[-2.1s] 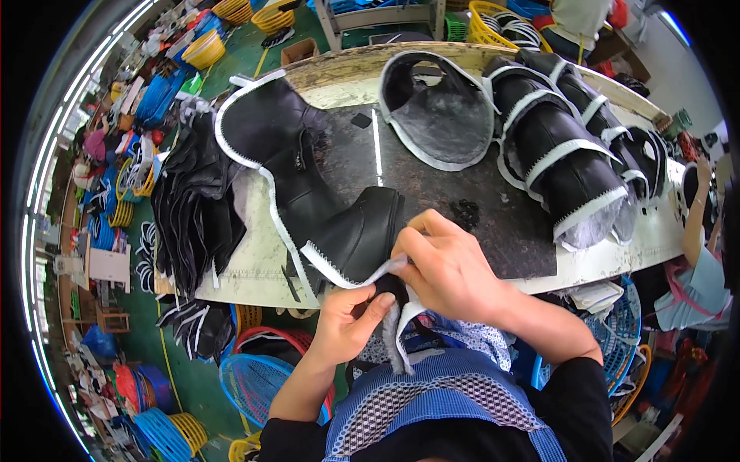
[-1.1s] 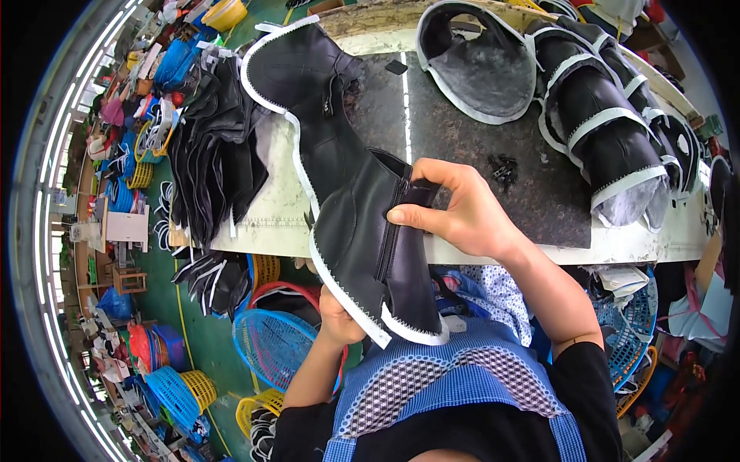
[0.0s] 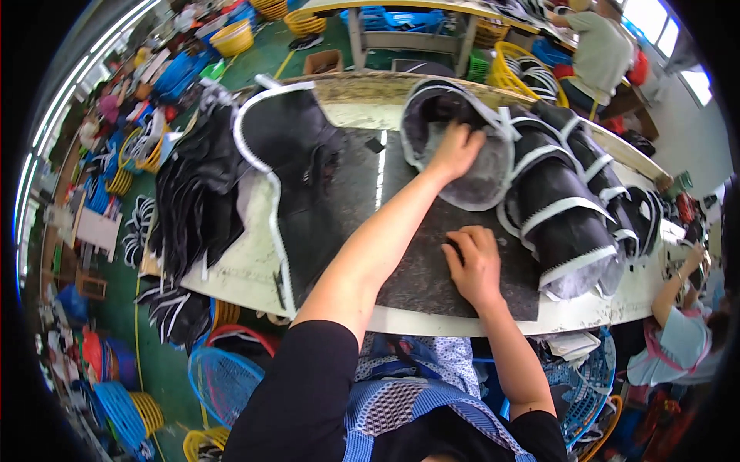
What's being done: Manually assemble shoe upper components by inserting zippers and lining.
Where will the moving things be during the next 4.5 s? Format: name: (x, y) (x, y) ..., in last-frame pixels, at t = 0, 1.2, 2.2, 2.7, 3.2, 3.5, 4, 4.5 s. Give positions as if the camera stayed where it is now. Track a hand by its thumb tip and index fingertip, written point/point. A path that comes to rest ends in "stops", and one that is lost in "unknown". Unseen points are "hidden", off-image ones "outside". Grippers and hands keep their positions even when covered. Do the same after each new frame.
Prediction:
black fur-lined boot upper: (298, 179) (360, 242) (369, 227) (351, 230) (346, 220) (340, 219) (328, 216) (336, 164)
small black zipper slider: hidden hidden (433, 285) (433, 292) (444, 269) hidden hidden hidden
left hand: (484, 139)/(471, 139) (433, 318)/(439, 310) (405, 283)/(403, 277) (399, 285)/(407, 284) (419, 258)/(425, 250) (426, 264)/(430, 253) (431, 280)/(436, 274) (202, 147)/(303, 95)
right hand: (450, 248)/(454, 239) (441, 328)/(441, 298) (442, 290)/(441, 293) (445, 279)/(440, 286) (447, 275)/(450, 267) (449, 266)/(451, 258) (443, 267)/(444, 262) (396, 251)/(431, 187)

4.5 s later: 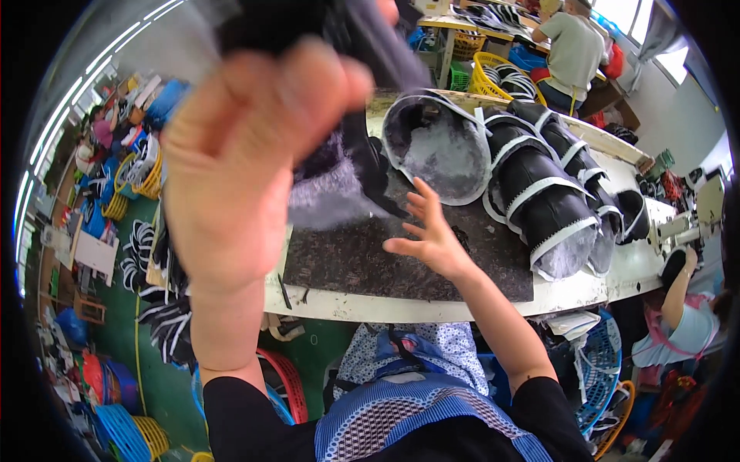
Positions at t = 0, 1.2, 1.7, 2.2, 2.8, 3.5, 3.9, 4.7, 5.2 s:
black fur-lined boot upper: (335, 144) (349, 234) (344, 235) (350, 247) (355, 250) (368, 251) (374, 252) (359, 263) (372, 267)
left hand: (267, 96)/(325, 76) (367, 238)/(368, 232) (352, 245)/(357, 239) (335, 290)/(342, 292) (326, 287)/(330, 289) (336, 286)/(335, 280) (338, 279)/(336, 282) (349, 268)/(342, 271) (365, 283)/(369, 262)
right hand: (388, 241)/(416, 184) (408, 257)/(402, 258) (390, 260)/(378, 263) (350, 252)/(343, 257) (337, 268)/(331, 276) (359, 274)/(354, 263) (362, 279)/(359, 265) (371, 257)/(378, 250) (382, 269)/(384, 275)

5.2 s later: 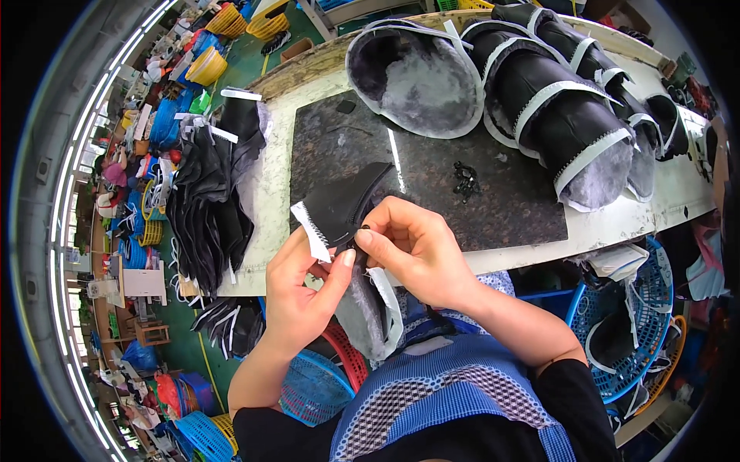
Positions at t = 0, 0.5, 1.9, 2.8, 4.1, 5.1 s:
black fur-lined boot upper: (350, 237) (351, 229) (342, 234) (355, 225) (344, 222) (350, 220)
left hand: (346, 255)/(346, 232) (349, 255)/(350, 238) (331, 248)/(327, 233) (360, 254)/(369, 245) (338, 250)/(338, 246) (354, 261)/(361, 251)
right hand: (361, 237)/(367, 242) (368, 237)/(374, 238) (354, 220)/(347, 200) (389, 240)/(379, 228) (364, 238)/(362, 231) (378, 240)/(367, 228)

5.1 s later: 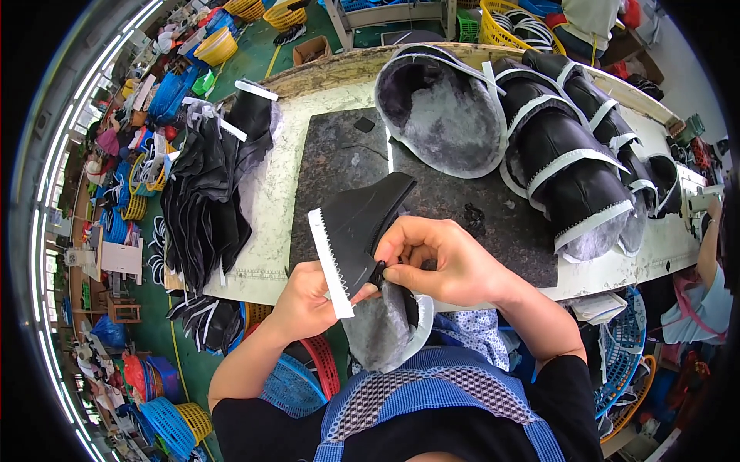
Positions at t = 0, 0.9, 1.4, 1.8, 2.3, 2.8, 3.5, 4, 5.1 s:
black fur-lined boot upper: (368, 252) (361, 253) (358, 254) (363, 265) (370, 260) (353, 295) (333, 295) (352, 225) (453, 138)
left hand: (365, 291)/(373, 282) (362, 287)/(366, 273) (363, 290)/(363, 283) (354, 285)/(364, 271) (376, 288)/(377, 263) (360, 329)/(359, 289) (358, 345)/(341, 294) (361, 273)/(365, 258) (198, 256)/(169, 235)
right hand: (394, 277)/(386, 264) (380, 268)/(389, 259) (377, 260)/(388, 251) (382, 254)/(389, 257) (389, 269)/(398, 263) (394, 251)/(392, 225) (356, 260)/(372, 249) (447, 230)/(457, 191) (478, 221)/(474, 213)

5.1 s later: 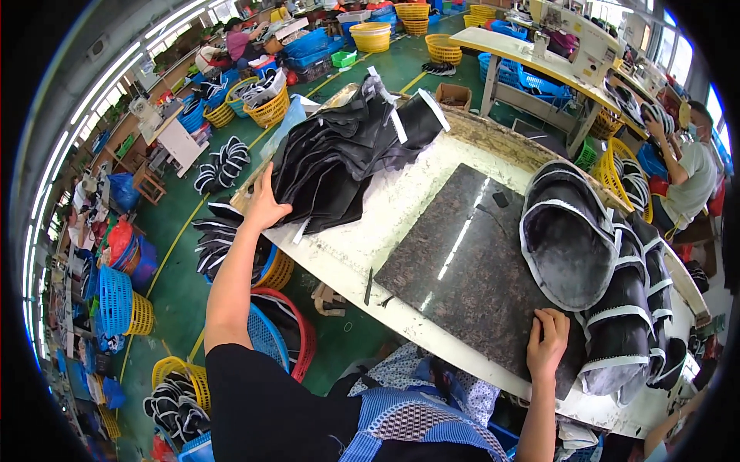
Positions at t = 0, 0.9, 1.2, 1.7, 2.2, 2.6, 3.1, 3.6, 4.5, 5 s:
black fur-lined boot upper: hidden (370, 202) (394, 208) (427, 240) (425, 241) (415, 236) (413, 236) (406, 225) (389, 219) (406, 213)
pile of flat black boot uppers: (335, 156) (376, 171) (386, 135) stops
small black zipper slider: hidden hidden hidden (534, 318) (529, 334) (525, 347) (506, 333) (476, 308) (505, 312) (482, 297)
left hand: (285, 198)/(273, 161) (359, 223)/(335, 201) (399, 238)/(393, 217) (452, 328)/(460, 314) (479, 355)/(492, 347) (458, 333)/(468, 312) (463, 320)/(468, 312) (441, 321)/(447, 313) (438, 304)/(446, 297) (463, 285)/(473, 281)
right hand: (540, 321)/(541, 313) (539, 323)/(543, 314) (542, 318)/(544, 312) (541, 321)/(541, 307) (484, 357)/(485, 348) (529, 343)/(525, 344) (507, 332)/(505, 335) (481, 309)/(478, 311) (512, 310)/(506, 306) (490, 299)/(496, 292)

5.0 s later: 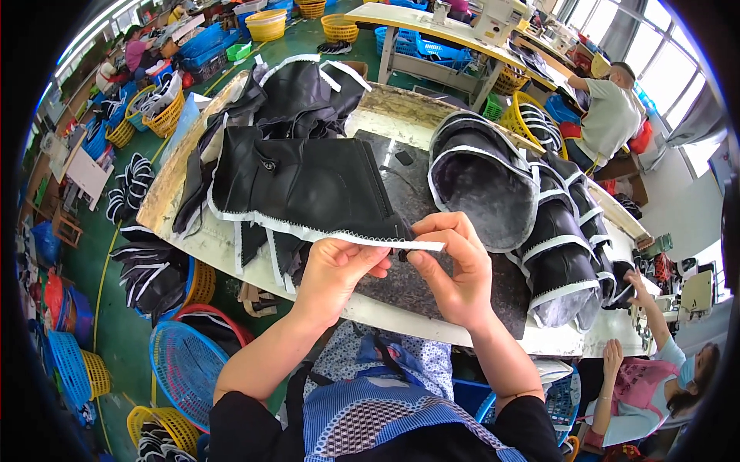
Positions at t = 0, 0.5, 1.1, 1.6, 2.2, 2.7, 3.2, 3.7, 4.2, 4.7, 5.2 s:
black fur-lined boot upper: (303, 185) (305, 187) (298, 198) (363, 201) (423, 246) (390, 236) (392, 235) (409, 243) (404, 248) stops
left hand: (380, 247)/(389, 241) (386, 253)/(394, 247) (373, 267)/(378, 251) outside (417, 204)/(413, 209) (402, 228)/(402, 228) (400, 233)/(401, 229) (371, 258)/(367, 258) (384, 286)/(383, 277) (388, 272)/(387, 267) (384, 268)/(386, 263)
right hand: (413, 256)/(418, 246) (405, 243)/(410, 234) (407, 253)/(407, 235) (387, 250)/(372, 203) (470, 239)/(479, 226) (428, 261)/(422, 265) (420, 261)/(406, 264) (430, 248)/(415, 243) (410, 251)/(395, 250) (406, 258)/(394, 255) (401, 265)/(393, 256)

